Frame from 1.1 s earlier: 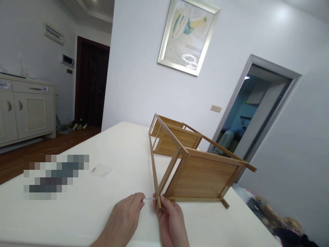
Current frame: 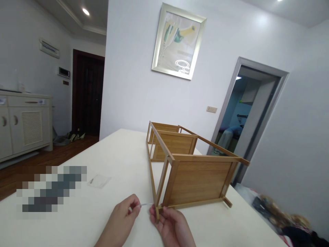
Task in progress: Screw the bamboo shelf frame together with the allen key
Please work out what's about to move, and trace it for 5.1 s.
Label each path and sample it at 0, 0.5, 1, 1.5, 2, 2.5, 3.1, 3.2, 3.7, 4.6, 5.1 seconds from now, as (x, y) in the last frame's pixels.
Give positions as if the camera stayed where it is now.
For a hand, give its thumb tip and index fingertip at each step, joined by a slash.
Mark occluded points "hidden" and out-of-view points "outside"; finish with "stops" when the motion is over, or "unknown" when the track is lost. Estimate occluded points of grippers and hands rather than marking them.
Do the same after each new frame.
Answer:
silver allen key: (145, 204) (165, 201) (159, 215) (142, 173) (144, 166) (144, 165) (145, 165) (146, 165) (148, 164) (152, 160) (157, 157)
left hand: (139, 205)/(140, 211) (163, 198)/(161, 203) (157, 208)/(154, 214) (139, 175)/(136, 175) (138, 167)/(137, 168) (137, 168)/(137, 168) (138, 167)/(140, 166) (138, 166)/(140, 167) (141, 166)/(145, 163) (146, 159)/(147, 157) (152, 155)/(152, 154)
right hand: (163, 208)/(162, 209) (156, 217)/(154, 217) (180, 206)/(177, 203) (178, 183)/(178, 175) (156, 175)/(157, 159) (157, 174)/(157, 160) (157, 174)/(157, 160) (158, 175)/(157, 160) (160, 173)/(158, 160) (163, 169)/(161, 157) (168, 169)/(170, 156)

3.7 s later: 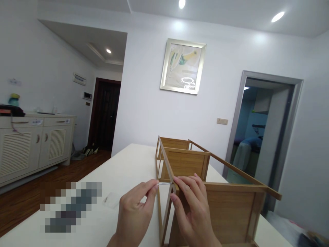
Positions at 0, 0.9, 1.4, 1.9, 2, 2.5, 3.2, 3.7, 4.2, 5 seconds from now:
bamboo shelf frame: (200, 187) (199, 183) (200, 181) (202, 181) stops
silver allen key: (163, 183) (166, 179) (171, 175) (172, 177) (171, 177) (172, 177) (171, 177) (171, 177) (170, 177) (173, 176)
left hand: (156, 186)/(159, 183) (160, 178)/(161, 176) (166, 174)/(165, 172) (167, 175)/(166, 173) (167, 176)/(165, 173) (169, 176)/(163, 171) (166, 177)/(163, 174) (166, 178)/(164, 175) (166, 175)/(161, 172) (170, 179)/(166, 177)
right hand: (175, 194)/(173, 180) (178, 189)/(175, 176) (183, 189)/(184, 175) (183, 198)/(191, 186) (183, 197)/(192, 184) (182, 197)/(186, 184) stops

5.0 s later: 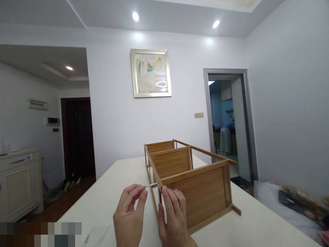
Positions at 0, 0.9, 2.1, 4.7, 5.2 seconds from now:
bamboo shelf frame: (181, 178) (181, 179) (183, 179) (175, 181) (175, 179)
silver allen key: (151, 185) (151, 185) (143, 184) (134, 204) outside
left hand: (146, 190)/(144, 188) (147, 188)/(145, 185) (140, 182)/(138, 185) (128, 200)/(133, 203) (176, 233)/(183, 236)
right hand: (165, 205)/(163, 190) (164, 205)/(163, 190) (173, 229)/(167, 221) unknown

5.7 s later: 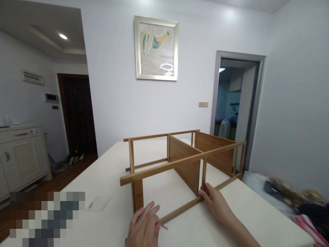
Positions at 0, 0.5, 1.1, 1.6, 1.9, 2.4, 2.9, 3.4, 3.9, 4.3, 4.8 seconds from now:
bamboo shelf frame: (182, 167) (182, 169) (184, 167) (183, 162) (184, 161) (178, 165) stops
silver allen key: (164, 227) outside (156, 215) (153, 203) (153, 200) (127, 214) (128, 211) stops
left hand: (156, 222)/(161, 218) (139, 245)/(140, 245) (123, 238)/(126, 240) (130, 206)/(123, 211) (124, 202)/(126, 202) (126, 214)/(124, 202) (132, 214)/(125, 205) (133, 214)/(125, 205) (132, 214)/(126, 205) (132, 213)/(125, 205) (132, 210)/(125, 205)
right hand: (201, 188)/(204, 193) (158, 245)/(154, 233) (161, 215)/(161, 221) (162, 202)/(153, 206) (162, 198)/(153, 202) (136, 214)/(126, 215) (140, 210)/(128, 210) (143, 209)/(128, 213) (142, 208)/(127, 212) (139, 206)/(129, 212) (135, 207)/(130, 212)

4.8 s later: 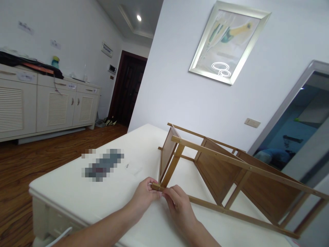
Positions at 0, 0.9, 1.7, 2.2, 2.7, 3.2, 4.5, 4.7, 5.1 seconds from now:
bamboo shelf frame: (220, 176) (220, 177) (220, 176) (220, 177) (220, 177) (219, 176) (226, 178) (227, 180) (225, 184)
silver allen key: (162, 193) (160, 191) (160, 192) (162, 191) (162, 191) (162, 190) (162, 195) (168, 193) (174, 190)
left hand: (165, 193)/(158, 185) (165, 193)/(158, 185) (165, 194)/(158, 185) (166, 195)/(158, 185) (166, 193)/(158, 183) (165, 192)/(158, 183) (162, 189)/(158, 187) (157, 190)/(156, 190) (150, 194)/(152, 193)
right hand: (167, 193)/(162, 193) (165, 198)/(158, 196) (168, 192)/(161, 190) (168, 190)/(163, 188) (169, 192)/(164, 188) (168, 196)/(163, 191) (170, 205)/(164, 204) (177, 200)/(171, 196) (183, 197)/(178, 194)

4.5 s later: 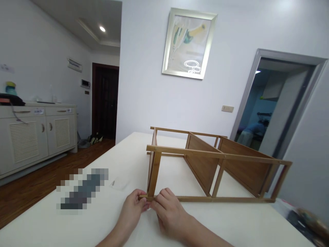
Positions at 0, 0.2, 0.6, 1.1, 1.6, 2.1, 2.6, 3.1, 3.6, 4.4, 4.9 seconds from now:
bamboo shelf frame: (207, 166) (208, 167) (208, 171) (213, 170) (204, 168) (201, 166) (200, 164) (199, 163) (199, 163) (201, 166) (206, 167)
silver allen key: (150, 202) (155, 198) (160, 193) (163, 182) (154, 157) (151, 158) (157, 156) (153, 154) (152, 155) (154, 152) (156, 156)
left hand: (150, 196)/(147, 195) (146, 198)/(145, 198) (140, 204)/(143, 202) (140, 157)/(138, 151) (153, 160)/(153, 153) (152, 159)/(152, 152) stops
right hand: (159, 209)/(153, 210) (165, 201)/(158, 200) (170, 196)/(164, 195) (174, 183)/(166, 181) (165, 156)/(155, 155) (164, 158)/(153, 156) (163, 155)/(151, 156) (162, 155)/(150, 156) (161, 155)/(148, 156) (160, 154)/(151, 158) (163, 157)/(157, 159)

